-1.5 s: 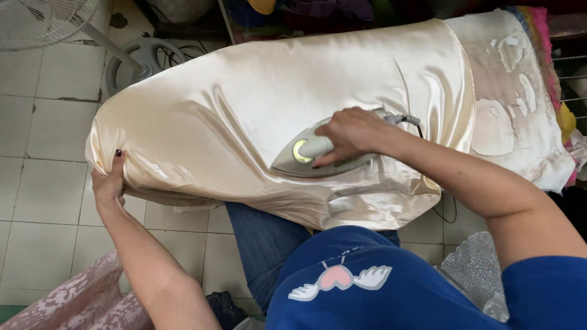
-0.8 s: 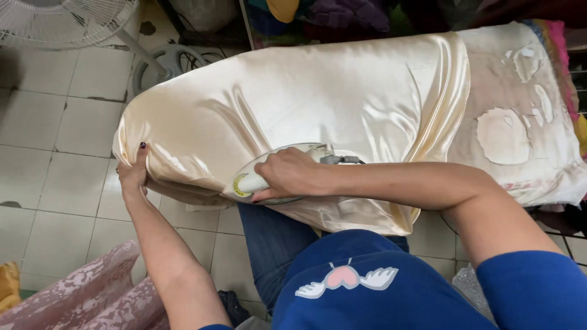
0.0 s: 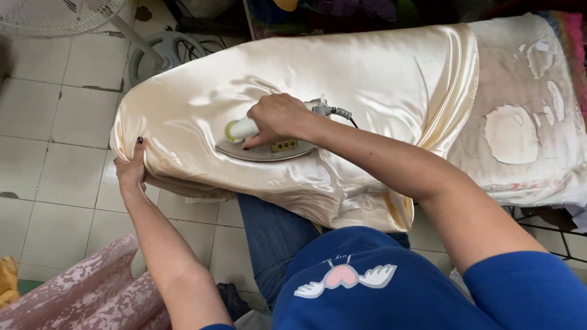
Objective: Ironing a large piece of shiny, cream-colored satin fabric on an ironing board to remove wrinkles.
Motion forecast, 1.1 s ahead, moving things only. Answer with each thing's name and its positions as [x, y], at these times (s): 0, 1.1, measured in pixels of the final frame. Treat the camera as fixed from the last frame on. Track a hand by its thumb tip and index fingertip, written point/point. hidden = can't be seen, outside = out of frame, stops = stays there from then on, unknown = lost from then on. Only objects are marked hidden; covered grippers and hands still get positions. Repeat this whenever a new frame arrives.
white electric clothes iron: [271, 136] [282, 164]
right hand: [246, 147]/[260, 126] [262, 187]/[269, 159]

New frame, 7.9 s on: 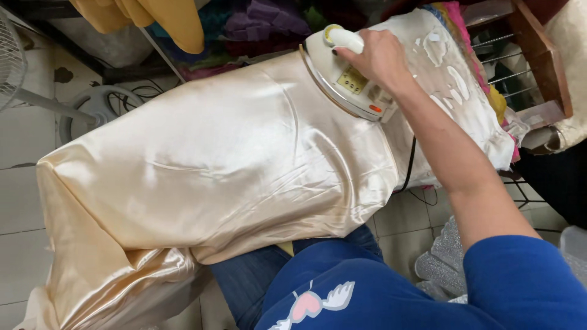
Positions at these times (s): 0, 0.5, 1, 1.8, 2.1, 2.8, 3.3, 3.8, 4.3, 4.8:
white electric clothes iron: [350, 75] [382, 50] [278, 67] [309, 126] [326, 160] [276, 114] [220, 116] [302, 86] [251, 70] [160, 141]
shiny cream satin fabric: hidden hidden [199, 188] [204, 179] [202, 182] [208, 186] [186, 189] [194, 184] [193, 188] [185, 193]
right hand: [337, 49]/[360, 47] [378, 23]/[395, 24] [258, 39]/[287, 43] [299, 129]/[299, 114] [323, 173]/[317, 147] [261, 109]/[283, 98] [194, 111]/[215, 98] [283, 68]/[306, 60] [231, 54]/[255, 43] [125, 143]/[149, 129]

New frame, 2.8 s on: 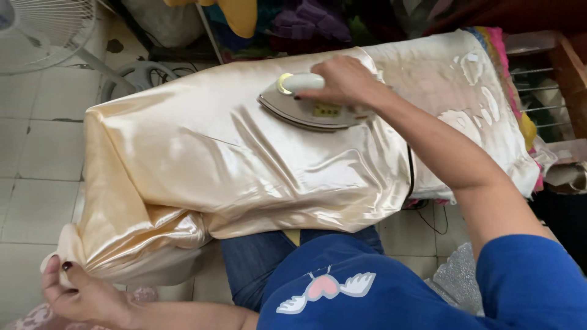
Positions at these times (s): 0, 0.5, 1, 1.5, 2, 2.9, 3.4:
white electric clothes iron: [312, 103] [259, 97] [339, 83] [299, 56] [200, 109] [248, 177] [282, 117]
shiny cream satin fabric: [234, 160] [214, 159] [221, 156] [221, 160] [213, 162] [215, 151] [220, 152]
left hand: [71, 268]/[55, 261] [51, 282]/[39, 274] [54, 288]/[37, 281] [58, 269]/[44, 261] [58, 276]/[43, 269] [52, 277]/[38, 269] [59, 272]/[44, 265]
right hand: [299, 95]/[321, 89] [237, 88]/[257, 80] [326, 62]/[347, 59] [285, 37]/[307, 32] [170, 105]/[193, 97] [231, 192]/[241, 174] [262, 113]/[278, 104]

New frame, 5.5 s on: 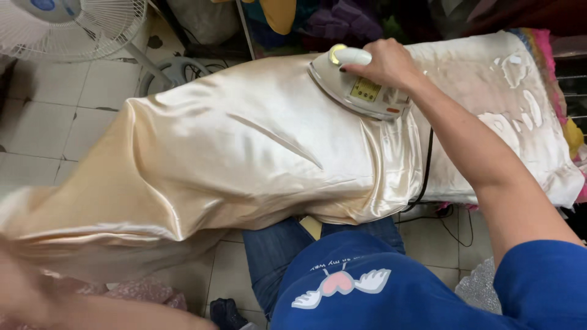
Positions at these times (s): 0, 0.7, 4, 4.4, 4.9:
white electric clothes iron: [360, 84] [279, 126] [579, 97] [579, 97] hidden
shiny cream satin fabric: [243, 156] [242, 158] [283, 117] [259, 131] [303, 138]
left hand: [3, 239]/[6, 248] [96, 246]/[87, 236] [18, 152]/[20, 172] [60, 168]/[50, 161] [67, 123]/[75, 111]
right hand: [342, 70]/[359, 64] [256, 121]/[281, 115] [495, 50]/[502, 42] [389, 191]/[381, 185] [577, 66]/[521, 66]

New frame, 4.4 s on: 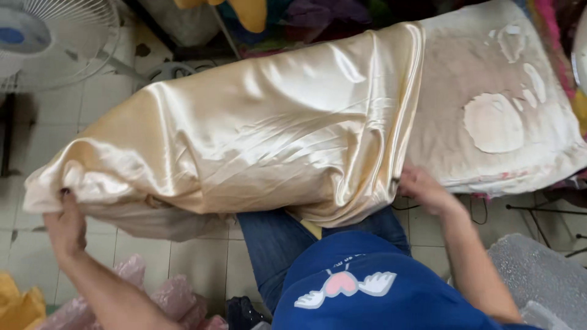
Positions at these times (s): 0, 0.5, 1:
shiny cream satin fabric: [252, 133] [293, 140] [339, 131]
left hand: [65, 192]/[56, 185] [61, 150]/[68, 136] [178, 115]/[157, 109]
right hand: [393, 180]/[385, 174] outside/[526, 35] [557, 122]/[557, 124]

